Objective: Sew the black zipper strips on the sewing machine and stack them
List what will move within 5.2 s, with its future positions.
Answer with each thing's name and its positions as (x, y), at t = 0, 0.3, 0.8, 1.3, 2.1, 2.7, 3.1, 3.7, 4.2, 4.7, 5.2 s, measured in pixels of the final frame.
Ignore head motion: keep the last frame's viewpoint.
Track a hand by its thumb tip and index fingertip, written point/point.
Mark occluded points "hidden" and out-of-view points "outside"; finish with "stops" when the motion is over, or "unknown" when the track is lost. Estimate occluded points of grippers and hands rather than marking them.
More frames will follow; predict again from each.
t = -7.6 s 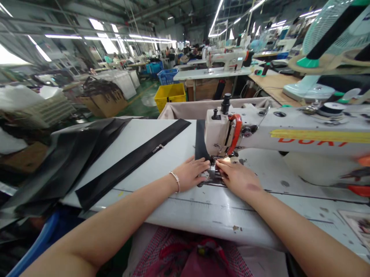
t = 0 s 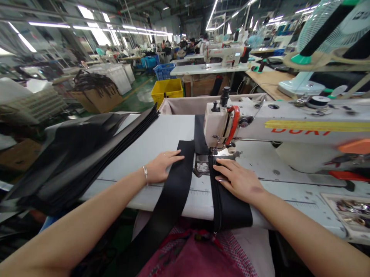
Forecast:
black zipper strip: (199, 133) (199, 133) (199, 133) (199, 133) (199, 133) (200, 128) (200, 125) (150, 146) (145, 154) stops
black zipper strip: (231, 204) (232, 202) (233, 201) (233, 201) (231, 202) (228, 199) (228, 197) (224, 195) (231, 207) (233, 220) (233, 210)
plain black fabric strip: (172, 200) (190, 199) (201, 205) (200, 204) (198, 204) (197, 196) (197, 196) (197, 196) (196, 207) (195, 219) (200, 221)
metal thread snips: (223, 178) (224, 179) (226, 179) (225, 177) (224, 174) (228, 181) (231, 187) (234, 195) (234, 254) (229, 276) (231, 271)
left hand: (174, 173)/(185, 160) (194, 174)/(207, 168) (201, 181)/(216, 171) (201, 180)/(215, 169) (203, 178)/(216, 166) unknown
right hand: (220, 178)/(214, 168) (222, 178)/(216, 169) (223, 178)/(217, 170) (223, 175)/(218, 167) (223, 172)/(218, 165) (220, 154)/(221, 150) (218, 152)/(218, 150) (226, 196)/(225, 197) (232, 242)/(225, 243) outside/(220, 275) (230, 274)/(216, 269)

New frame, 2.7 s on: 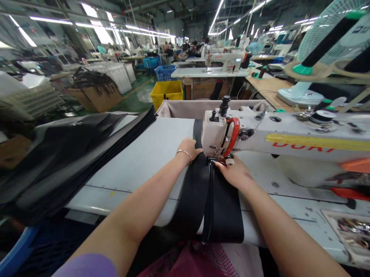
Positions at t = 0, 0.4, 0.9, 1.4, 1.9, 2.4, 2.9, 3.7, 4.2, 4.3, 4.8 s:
black zipper strip: (198, 134) (198, 130) (145, 151) (139, 160) stops
black zipper strip: (224, 212) (224, 208) (221, 208) (227, 224) (230, 241) (229, 227) (228, 210) (225, 188) (224, 182) (224, 181) (229, 204)
plain black fabric strip: (192, 204) (192, 204) (192, 204) (191, 216) (189, 230) (194, 232) (198, 219) (199, 196) (198, 191) stops
metal thread snips: (225, 193) (228, 200) (231, 209) outside outside outside outside (225, 244) (224, 238) (223, 238) (218, 184)
right hand: (218, 163)/(219, 158) (215, 159)/(216, 157) (223, 210)/(221, 210) (227, 266)/(220, 265) outside outside (221, 273)/(208, 254) (218, 235)/(214, 222) (218, 228)/(214, 221) (219, 228)/(215, 222) (218, 179)/(218, 179)

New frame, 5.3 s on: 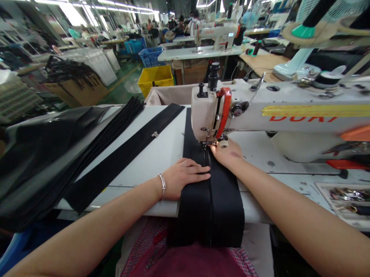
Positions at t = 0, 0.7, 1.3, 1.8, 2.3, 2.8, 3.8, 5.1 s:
black zipper strip: (128, 152) (128, 152) (128, 152) (128, 152) (128, 152) (128, 152) (191, 177) (182, 199)
black zipper strip: (224, 181) (220, 167) (216, 155) (208, 151) (192, 138) (189, 127) stops
plain black fabric strip: (195, 175) (195, 164) (193, 150) (192, 145) (189, 137) (187, 127) stops
metal thread snips: hidden hidden (220, 221) (216, 195) (213, 173) (211, 160) (208, 195) (221, 224)
left hand: (193, 193)/(212, 178) (188, 191)/(209, 170) (185, 192)/(209, 171) (200, 186)/(208, 172) (200, 174)/(205, 165) (201, 162)/(204, 155) (172, 173)/(173, 161) (148, 203)/(158, 192)
right hand: (212, 142)/(213, 141) (216, 243)/(211, 210) (225, 207)/(211, 201) (218, 191)/(209, 184) (212, 170)/(207, 164) (212, 159)/(208, 151) (208, 191)/(203, 181) (217, 209)/(209, 195)

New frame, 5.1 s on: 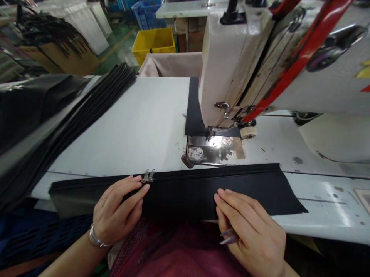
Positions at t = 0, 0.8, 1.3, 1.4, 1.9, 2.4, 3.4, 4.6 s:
black zipper strip: (179, 194) (206, 193) (229, 192) (234, 192) (236, 212) (238, 209) (239, 206) (236, 208)
plain black fabric strip: hidden hidden (40, 136) (39, 143) (145, 215) (189, 204) (191, 198) (193, 198)
metal thread snips: (230, 237) (229, 200) (229, 183) (228, 180) (224, 185) (225, 175) (224, 175) (223, 164)
left hand: (138, 198)/(149, 188) (96, 170)/(110, 161) (55, 141)/(51, 140) (58, 154)/(64, 152) (119, 204)/(140, 187) (187, 178)/(208, 162) (196, 167)/(214, 157) (194, 160)/(213, 151)

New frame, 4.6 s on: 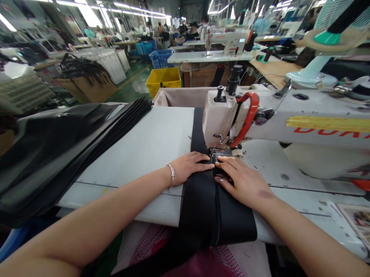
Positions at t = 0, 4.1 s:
plain black fabric strip: (198, 209) (199, 219)
left hand: (199, 175)/(214, 167) (190, 227)/(217, 201)

